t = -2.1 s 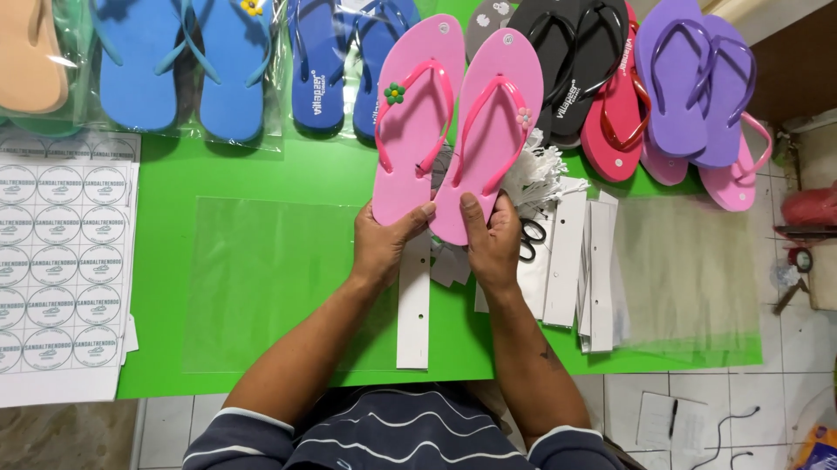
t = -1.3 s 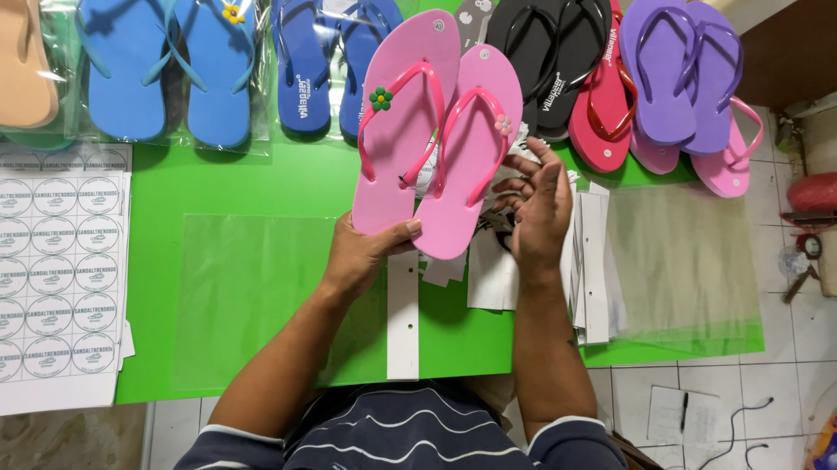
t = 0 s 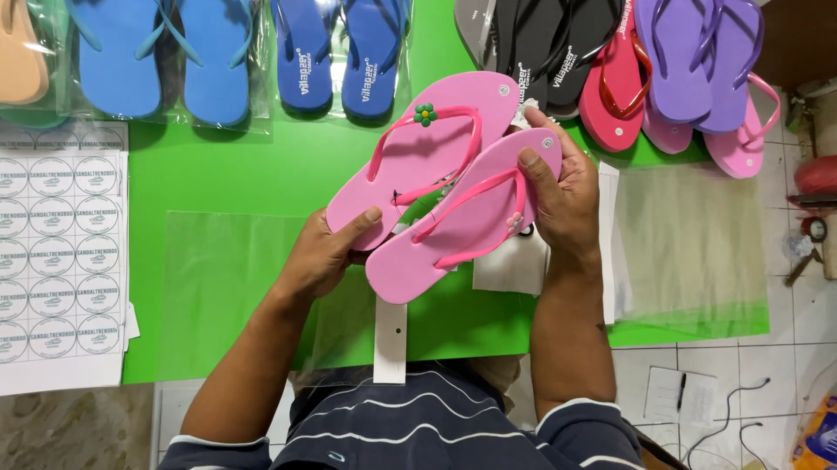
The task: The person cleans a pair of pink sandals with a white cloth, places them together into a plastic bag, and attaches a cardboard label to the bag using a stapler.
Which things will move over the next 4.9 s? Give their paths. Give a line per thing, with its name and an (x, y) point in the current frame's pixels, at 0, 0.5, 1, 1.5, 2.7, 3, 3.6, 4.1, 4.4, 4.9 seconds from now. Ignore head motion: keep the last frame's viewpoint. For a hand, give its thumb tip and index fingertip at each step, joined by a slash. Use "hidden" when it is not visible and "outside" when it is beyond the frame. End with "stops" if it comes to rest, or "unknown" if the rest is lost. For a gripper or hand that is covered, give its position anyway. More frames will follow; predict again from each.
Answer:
pair of pink flip-flops with flower charms: (445, 187) (441, 188) (436, 201) (445, 216) (499, 287) (484, 283) (488, 265) (449, 274) (434, 278) (424, 234)
clear plastic bag with white header card: (275, 295) (275, 295) (275, 295) (275, 295) (274, 301) (268, 299) (289, 255) (321, 265) (312, 274) (363, 209)
left hand: (383, 207)/(380, 219) (368, 191)/(372, 207) (374, 193)/(361, 212) (378, 189)/(368, 210) (371, 291)/(355, 243) (368, 279)/(353, 236) (376, 258)/(385, 218) (405, 250)/(420, 200) (419, 254)/(436, 213) (387, 301)/(397, 257)
right hand: (528, 152)/(536, 114) (516, 151)/(533, 116) (515, 186)/(535, 156) (516, 209)/(545, 155) (564, 286)/(590, 239) (540, 277)/(561, 227) (539, 263)/(580, 212) (491, 290)/(543, 243) (450, 287)/(475, 259) (480, 261)/(494, 239)

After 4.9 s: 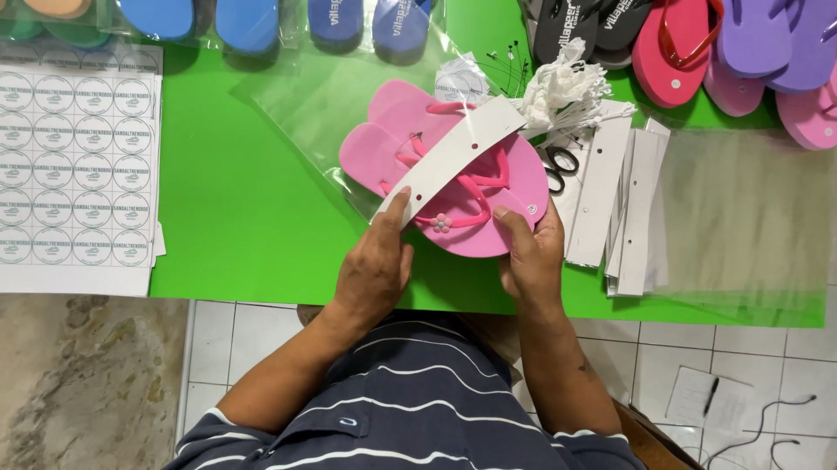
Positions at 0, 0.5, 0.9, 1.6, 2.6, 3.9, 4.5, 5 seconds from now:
pair of pink flip-flops with flower charms: (442, 172) (405, 162) (380, 169) (346, 162) (335, 188) (346, 195) (345, 192) (338, 191)
clear plastic bag with white header card: (379, 137) (414, 167) (399, 176) (374, 168) (365, 186) (373, 193) (373, 192) (367, 190)
left hand: (398, 239)/(410, 191) (464, 285)/(491, 249) (495, 312)/(514, 284) (284, 139)/(285, 141) (252, 160)/(255, 141) (291, 171)/(271, 142) stops
right hand: (498, 206)/(516, 184) (458, 205)/(478, 179) (444, 202)/(461, 160) (435, 164)/(461, 148) (418, 231)/(406, 184) (411, 214)/(421, 219) (417, 209)/(438, 197) (402, 204)/(407, 159)

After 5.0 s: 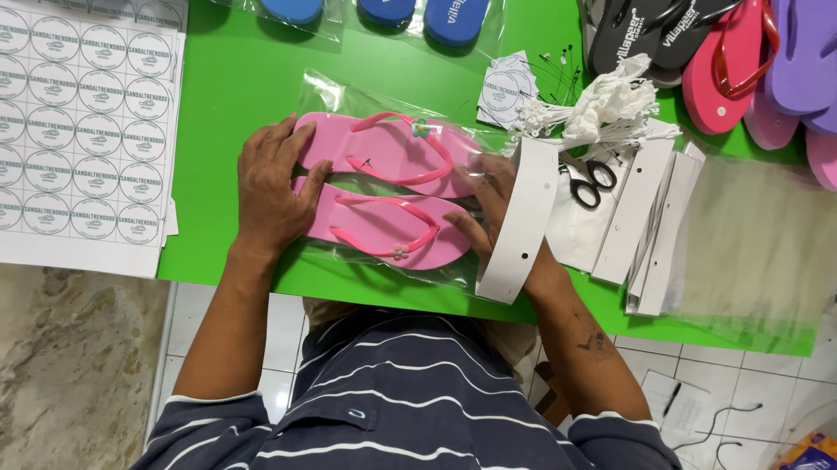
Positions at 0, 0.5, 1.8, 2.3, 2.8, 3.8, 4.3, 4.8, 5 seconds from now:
small paper label with round logo: hidden hidden hidden hidden (511, 95) (551, 221) (515, 203) (559, 228) (537, 228)
left hand: (329, 161)/(310, 125) (261, 142)/(258, 110) (343, 192)/(278, 128) (346, 187)/(326, 138) (498, 96)/(466, 79) (545, 234)/(529, 226) (504, 194)/(497, 201) (326, 155)/(321, 156) (280, 173)/(274, 172)
right hand: (448, 208)/(458, 162) (448, 257)/(482, 159) (463, 253)/(485, 180) (471, 243)/(487, 190) (553, 248)/(557, 239) (548, 219)/(562, 200) (543, 194)/(539, 198) (584, 230)/(580, 239) (536, 222)/(535, 231)

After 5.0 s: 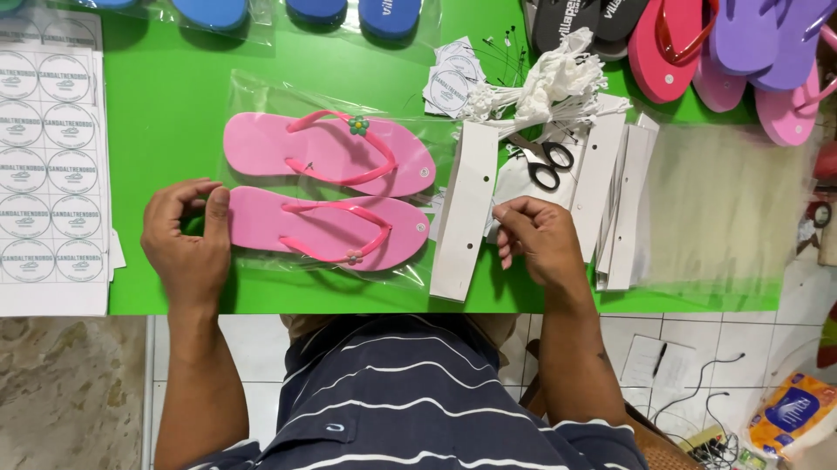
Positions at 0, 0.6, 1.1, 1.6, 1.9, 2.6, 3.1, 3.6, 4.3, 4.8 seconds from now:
pair of pink flip-flops with flower charms: (330, 192) (330, 192) (330, 192) (330, 192) (337, 206) (320, 188) (364, 215) (362, 209) (363, 207) (421, 153)
clear plastic bag with white header card: (353, 192) (347, 186) (350, 188) (358, 195) (357, 209) (346, 171) (370, 189) (374, 190) (372, 187) (436, 129)
small paper label with round logo: (498, 217) (410, 193) (406, 198) (406, 198) (407, 213) (363, 141) (360, 141) (363, 143) (361, 143) (448, 84)
left hand: (221, 190)/(215, 190) (223, 192)/(217, 192) (229, 192)/(219, 194) (277, 142)/(253, 119) (474, 154)/(472, 123) (366, 24)/(352, 33) (302, 83)/(294, 82) (288, 74)/(300, 82) (264, 57)/(296, 77) (315, 207)/(336, 182)
right hand: (496, 211)/(496, 220) (429, 189)/(434, 190) (507, 178)/(490, 189) (470, 193)/(491, 161) (469, 212)/(477, 190) (474, 142)/(459, 131) (438, 84)/(438, 86) (455, 89)/(452, 85) (463, 80)/(441, 81) (576, 62)/(553, 77)

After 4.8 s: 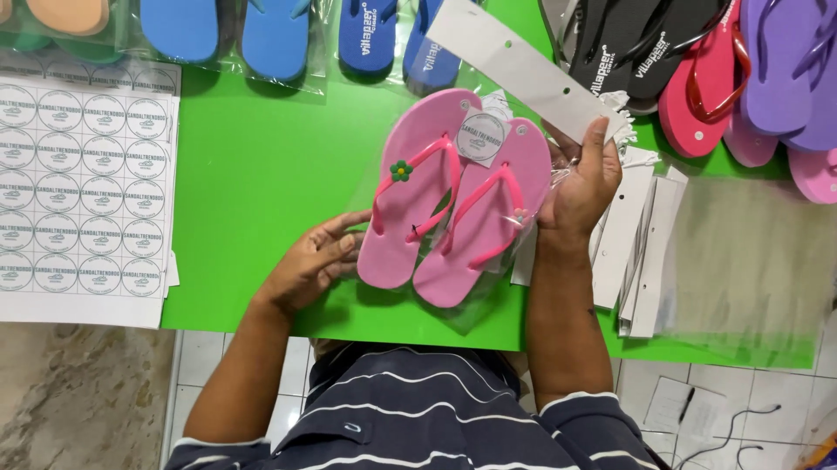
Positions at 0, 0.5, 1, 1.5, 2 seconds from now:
pair of pink flip-flops with flower charms: (454, 200) (497, 190) (494, 202) (419, 4) outside
clear plastic bag with white header card: (467, 170) (517, 167) (512, 177) (419, 12) outside
small paper label with round logo: (481, 136) (535, 125) (528, 140) hidden hidden
left hand: (351, 240)/(371, 216) (387, 239)/(400, 230) (460, 268)/(445, 251) (422, 56)/(411, 62) (389, 63)/(369, 65)
right hand: (604, 124)/(581, 134) (671, 129)/(650, 134) (687, 133)/(656, 136) (597, 258)/(570, 250) (539, 295)/(525, 289)

